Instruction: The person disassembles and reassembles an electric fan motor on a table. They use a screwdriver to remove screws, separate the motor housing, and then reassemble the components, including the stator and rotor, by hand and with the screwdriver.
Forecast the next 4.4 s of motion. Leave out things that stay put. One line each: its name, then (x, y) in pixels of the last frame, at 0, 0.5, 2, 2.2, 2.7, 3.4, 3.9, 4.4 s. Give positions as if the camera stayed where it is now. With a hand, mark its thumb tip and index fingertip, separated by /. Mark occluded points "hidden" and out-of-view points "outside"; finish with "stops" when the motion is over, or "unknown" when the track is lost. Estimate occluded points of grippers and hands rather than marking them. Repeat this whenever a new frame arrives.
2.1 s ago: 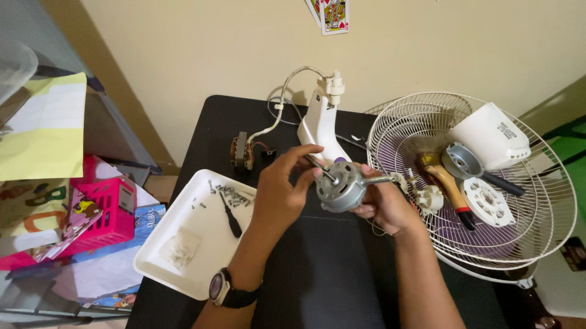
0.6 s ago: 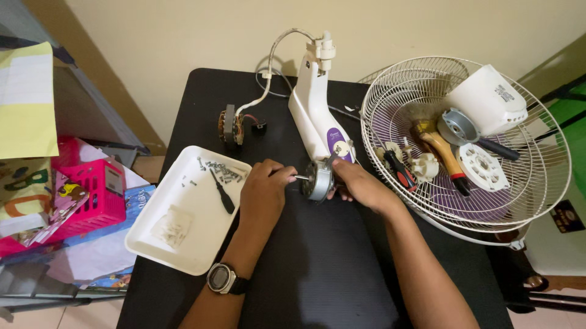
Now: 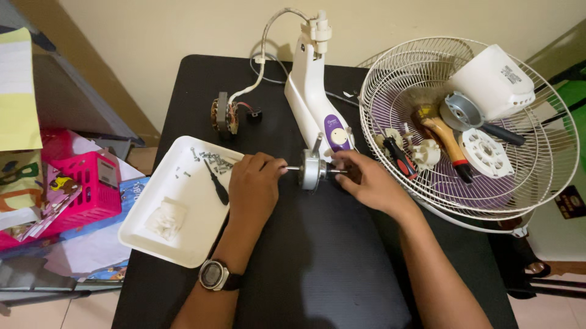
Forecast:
silver motor housing with rotor shaft: (312, 170) (316, 168) (311, 168) (310, 168) (303, 170) (297, 168) stops
small black screwdriver: (218, 185) (218, 185) (218, 185) (218, 185) (213, 181) (207, 177) (212, 167) (277, 160)
left hand: (286, 168)/(283, 165) (290, 171)/(287, 168) (289, 178)/(284, 160) (289, 179)/(284, 160) (254, 184)/(250, 175) (176, 189)/(167, 175) (176, 189)/(171, 175) (250, 178)/(248, 161)
right hand: (337, 180)/(332, 157) (340, 166)/(337, 157) (331, 169)/(329, 156) (332, 169)/(329, 156) (305, 175)/(298, 161) (208, 192)/(215, 176) (215, 178)/(217, 163) (292, 155)/(300, 137)

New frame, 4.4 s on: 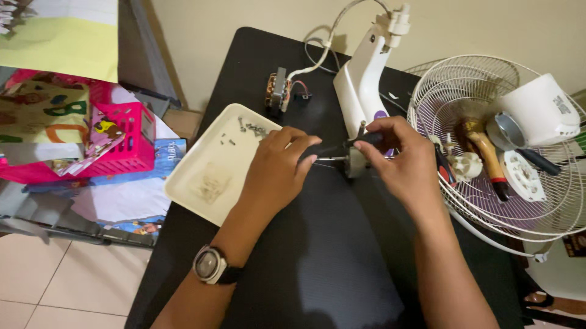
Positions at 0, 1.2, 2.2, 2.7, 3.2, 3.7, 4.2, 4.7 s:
small black screwdriver: (343, 146) (342, 140) (329, 144) (351, 141) (414, 145) (401, 140) (331, 138) (325, 140)
red and black screwdriver: (443, 169) (443, 169) (443, 169) (444, 161) (445, 153) (459, 146) (417, 154) (387, 156)
left hand: (313, 159)/(316, 141) (329, 154)/(329, 147) (339, 146)/(331, 135) (362, 149)/(350, 135) (424, 157)/(415, 142) (408, 153)/(401, 139) (340, 142)/(339, 133) (328, 142)/(328, 135)
right hand: (359, 144)/(371, 128) (345, 136)/(348, 113) (349, 140)/(338, 116) (417, 146)/(413, 121) (445, 157)/(460, 139) (458, 150)/(469, 125) (406, 161)/(410, 143) (377, 165)/(377, 148)

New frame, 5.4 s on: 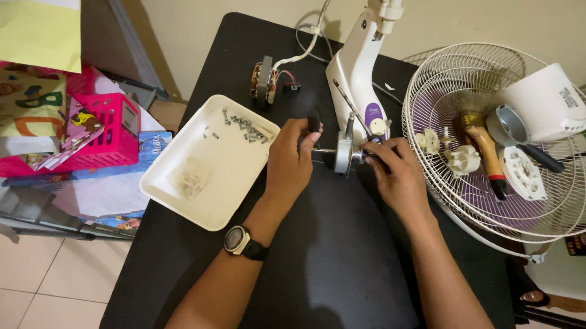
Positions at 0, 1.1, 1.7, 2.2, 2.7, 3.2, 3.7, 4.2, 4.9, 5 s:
small black screwdriver: (311, 126) (325, 129) (321, 128) (321, 130) (323, 133) (331, 134) (334, 137) (335, 138) stops
red and black screwdriver: (378, 149) (380, 150) (383, 151) (385, 149) (388, 153) (386, 159) (373, 131) (359, 134) (375, 127) (374, 126)
left hand: (316, 131)/(316, 125) (325, 137)/(321, 126) (323, 135)/(323, 127) (323, 136)/(325, 128) (324, 138)/(324, 131) (330, 143)/(330, 132) (333, 143)/(334, 132) stops
right hand: (367, 161)/(365, 145) (367, 163)/(363, 148) (371, 163)/(368, 147) (370, 162)/(369, 146) (376, 163)/(375, 143) (376, 169)/(384, 134) (363, 137)/(378, 119) (353, 143)/(362, 122) (365, 132)/(379, 115) (364, 135)/(380, 117)

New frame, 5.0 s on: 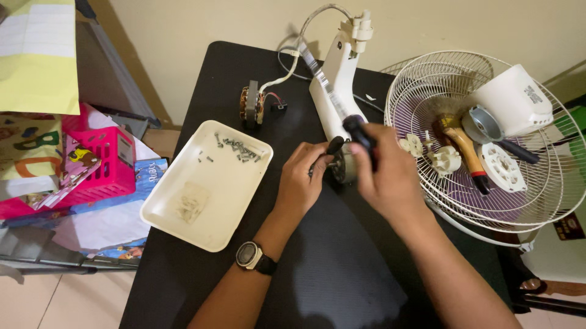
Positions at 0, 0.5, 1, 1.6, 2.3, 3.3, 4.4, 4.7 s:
silver motor housing with rotor shaft: (342, 164) (344, 165) (340, 169) (347, 165) (346, 169) (345, 169) (355, 166) (354, 164)
small black screwdriver: (331, 149) (329, 149) (325, 152) (312, 141) (305, 133) (259, 163) (250, 170) (250, 170)
red and black screwdriver: (362, 137) (360, 141) (344, 143) (366, 140) (359, 149) (361, 149) (420, 176) (454, 173)
left hand: (328, 157)/(329, 146) (324, 157)/(327, 145) (321, 157)/(325, 145) (318, 152)/(323, 144) (312, 143)/(314, 135) (255, 165)/(250, 158) (320, 173)/(318, 170) (322, 172)/(319, 170)
right hand: (353, 146)/(366, 128) (354, 147)/(366, 130) (338, 146)/(345, 128) (355, 146)/(371, 130) (345, 154)/(365, 142) (346, 151)/(363, 140) (405, 185)/(412, 162) (448, 193)/(440, 178)

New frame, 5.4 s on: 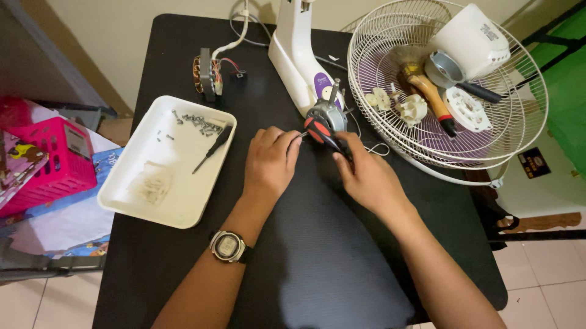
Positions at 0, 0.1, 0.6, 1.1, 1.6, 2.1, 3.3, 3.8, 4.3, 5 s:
silver motor housing with rotor shaft: (330, 121) (330, 118) (325, 127) (325, 125) (325, 121) (319, 124) (316, 126) (322, 121) (315, 126) (321, 122)
red and black screwdriver: (325, 136) (329, 128) (330, 118) (328, 120) (311, 131) (335, 113) (321, 114) (310, 128) (326, 109) (307, 128)
right hand: (335, 156)/(339, 133) (339, 153)/(344, 128) (342, 161)/(347, 115) (339, 160)/(342, 118) (326, 161)/(320, 121) (342, 155)/(353, 117) (333, 154)/(336, 114) (331, 166)/(320, 124) (342, 160)/(343, 115) (332, 172)/(318, 129)

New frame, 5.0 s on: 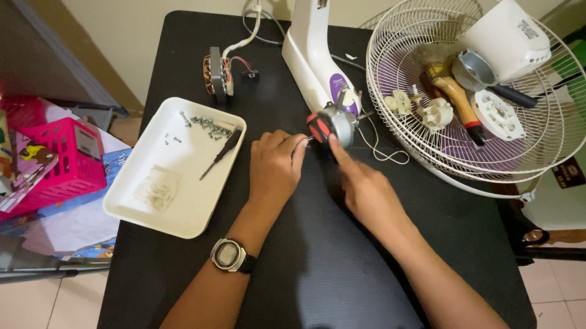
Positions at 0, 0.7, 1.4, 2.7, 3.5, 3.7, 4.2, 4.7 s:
red and black screwdriver: (322, 133) (323, 129) (328, 122) (338, 116) (319, 129) (353, 113) (383, 99) (398, 94)
right hand: (348, 179)/(334, 133) (352, 178)/(339, 133) (351, 171)/(351, 132) (357, 171)/(357, 128) (348, 177)/(340, 139) (366, 158)/(377, 121) (401, 142)/(402, 112) (418, 123)/(411, 95)

